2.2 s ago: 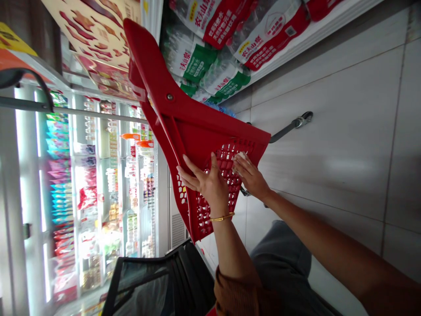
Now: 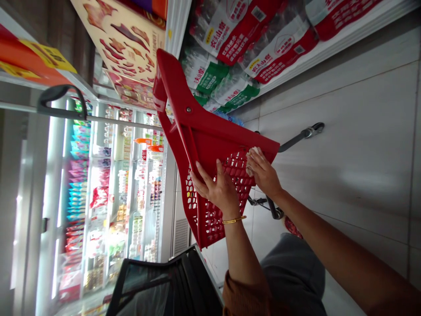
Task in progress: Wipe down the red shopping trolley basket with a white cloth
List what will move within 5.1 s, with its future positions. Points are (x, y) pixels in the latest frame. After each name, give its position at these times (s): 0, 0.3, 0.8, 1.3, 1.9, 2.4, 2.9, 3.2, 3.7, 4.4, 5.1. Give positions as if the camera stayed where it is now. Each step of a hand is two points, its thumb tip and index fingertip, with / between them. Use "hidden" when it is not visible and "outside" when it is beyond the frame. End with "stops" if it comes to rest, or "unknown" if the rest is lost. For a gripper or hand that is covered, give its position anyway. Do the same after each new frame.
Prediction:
red shopping trolley: (210, 154) (211, 154) (210, 154) (211, 155) (210, 162) (211, 163) (210, 162) (211, 164) (211, 166) (208, 170) (206, 175)
white cloth: (253, 160) (251, 159) (235, 155) (244, 155) (211, 140) (206, 149) (218, 161) (210, 150) (224, 159) (237, 169) (236, 172)
left hand: (224, 171)/(218, 160) (223, 171)/(218, 161) (224, 170)/(216, 161) (223, 171)/(216, 160) (212, 171)/(190, 162) (205, 176)/(190, 164) (204, 179)/(191, 165) (203, 183)/(191, 169) (201, 186)/(189, 173) (200, 188)/(190, 180) (205, 171)/(182, 164)
right hand: (251, 168)/(247, 155) (247, 167)/(247, 152) (233, 165)/(224, 154) (245, 165)/(237, 154) (210, 156)/(201, 139) (206, 164)/(191, 150) (220, 176)/(205, 166) (214, 168)/(196, 161) (226, 168)/(212, 159) (236, 174)/(227, 168) (235, 174)/(225, 163)

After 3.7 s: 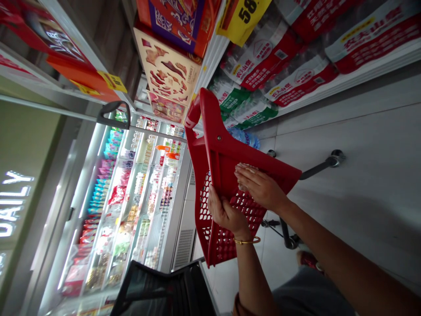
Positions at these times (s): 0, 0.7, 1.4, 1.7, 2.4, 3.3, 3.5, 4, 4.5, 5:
red shopping trolley: (230, 180) (228, 184) (226, 188) (227, 190) (226, 190) (228, 189) (228, 189) (225, 190) (224, 189) (222, 189)
white cloth: (243, 176) (255, 186) (254, 189) (231, 164) (225, 160) (253, 177) (260, 178) (239, 172) (257, 177) (275, 180)
left hand: (219, 198)/(210, 184) (219, 200)/(210, 190) (225, 185)/(206, 176) (227, 184)/(206, 178) (225, 186)/(209, 175) (238, 178)/(204, 181) (239, 180)/(205, 182) (253, 196)/(246, 181) (257, 197)/(251, 178) (260, 197)/(256, 174)
right hand: (244, 184)/(232, 174) (254, 191)/(245, 184) (253, 191)/(245, 179) (229, 179)/(221, 169) (228, 175)/(215, 167) (251, 183)/(248, 173) (258, 182)/(258, 167) (237, 174)/(230, 156) (256, 178)/(250, 163) (274, 182)/(269, 169)

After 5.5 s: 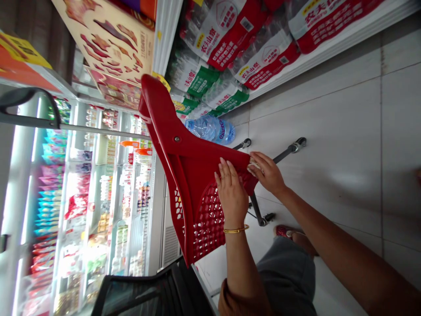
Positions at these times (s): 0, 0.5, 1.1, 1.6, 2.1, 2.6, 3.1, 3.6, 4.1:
red shopping trolley: (195, 180) (197, 179) (196, 182) (194, 184) (195, 188) (196, 193) (197, 195) (185, 212) (182, 221)
white cloth: (253, 166) (239, 158) (211, 148) (206, 150) (212, 155) (221, 170) (227, 182) (227, 196) (223, 219)
left hand: (235, 181)/(230, 160) (232, 183)/(226, 160) (224, 182)/(211, 163) (221, 180)/(208, 160) (227, 177)/(212, 164) (236, 188)/(219, 172) (240, 200)/(219, 182) (222, 217)/(205, 200) (202, 206)/(177, 190)
right hand: (251, 167)/(249, 152) (236, 161)/(230, 148) (211, 151)/(202, 130) (198, 155)/(194, 127) (200, 161)/(199, 141) (206, 176)/(211, 152) (218, 187)/(216, 161) (216, 201)/(216, 173) (216, 215)/(199, 194)

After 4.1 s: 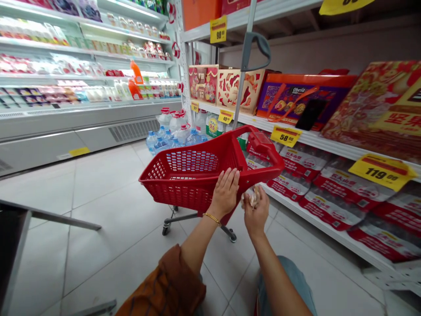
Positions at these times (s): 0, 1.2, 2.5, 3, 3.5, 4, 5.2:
white cloth: (251, 197) (266, 170) (260, 172) (270, 170) (252, 172) (268, 170) (271, 168)
right hand: (245, 195)/(258, 183) (257, 179)/(253, 169) (251, 184)/(244, 172) (259, 180)/(258, 167) (244, 185)/(237, 174) (257, 180)/(253, 168) (261, 179)/(254, 168)

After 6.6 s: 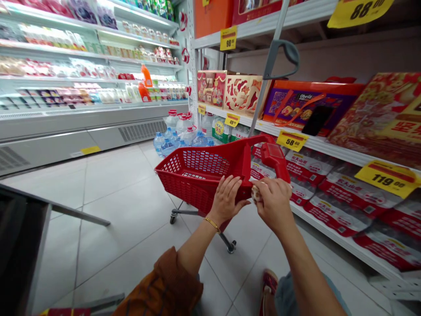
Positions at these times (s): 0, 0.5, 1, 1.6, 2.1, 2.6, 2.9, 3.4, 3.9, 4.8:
white cloth: (257, 193) (252, 197) (271, 203) (278, 206) (257, 212) (271, 211) (287, 192) (277, 193) (261, 196) (276, 185)
left hand: (248, 202)/(241, 181) (247, 199)/(251, 182) (252, 200)/(255, 183) (252, 200)/(253, 182) (252, 205)/(257, 193) (255, 205)/(258, 192) (253, 204)/(256, 192) (249, 202)/(251, 190) (245, 201)/(249, 191) (245, 202)/(247, 191)
right hand: (258, 192)/(252, 183) (251, 197)/(249, 186) (267, 204)/(263, 192) (274, 198)/(272, 189) (251, 212)/(250, 203) (263, 209)/(262, 199) (279, 191)/(284, 179) (266, 206)/(266, 190) (242, 204)/(240, 197) (275, 176)/(270, 166)

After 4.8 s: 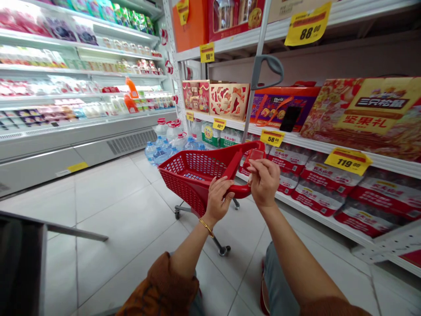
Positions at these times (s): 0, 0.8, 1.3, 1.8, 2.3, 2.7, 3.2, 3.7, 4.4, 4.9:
red shopping trolley: (209, 180) (209, 180) (209, 179) (209, 179) (210, 179) (209, 179) (210, 178) (215, 180) (221, 182) (230, 182)
white cloth: (253, 175) (240, 189) (244, 186) (262, 175) (240, 187) (253, 182) (253, 181) (250, 188) (239, 198) (240, 198)
left hand: (233, 192)/(234, 184) (227, 191)/(232, 185) (231, 191)/(233, 183) (230, 191)/(232, 184) (229, 192)/(231, 184) (229, 192)/(232, 185) (228, 193)/(231, 187) (220, 194)/(224, 191) (207, 190)/(215, 190) (232, 197)/(236, 187)
right hand: (251, 168)/(247, 161) (228, 202)/(221, 198) (238, 196)/(233, 190) (257, 181)/(253, 172) (232, 195)/(229, 188) (247, 186)/(243, 179) (249, 182)/(244, 181) (245, 189)/(239, 187) (232, 195)/(226, 191) (233, 200)/(230, 187)

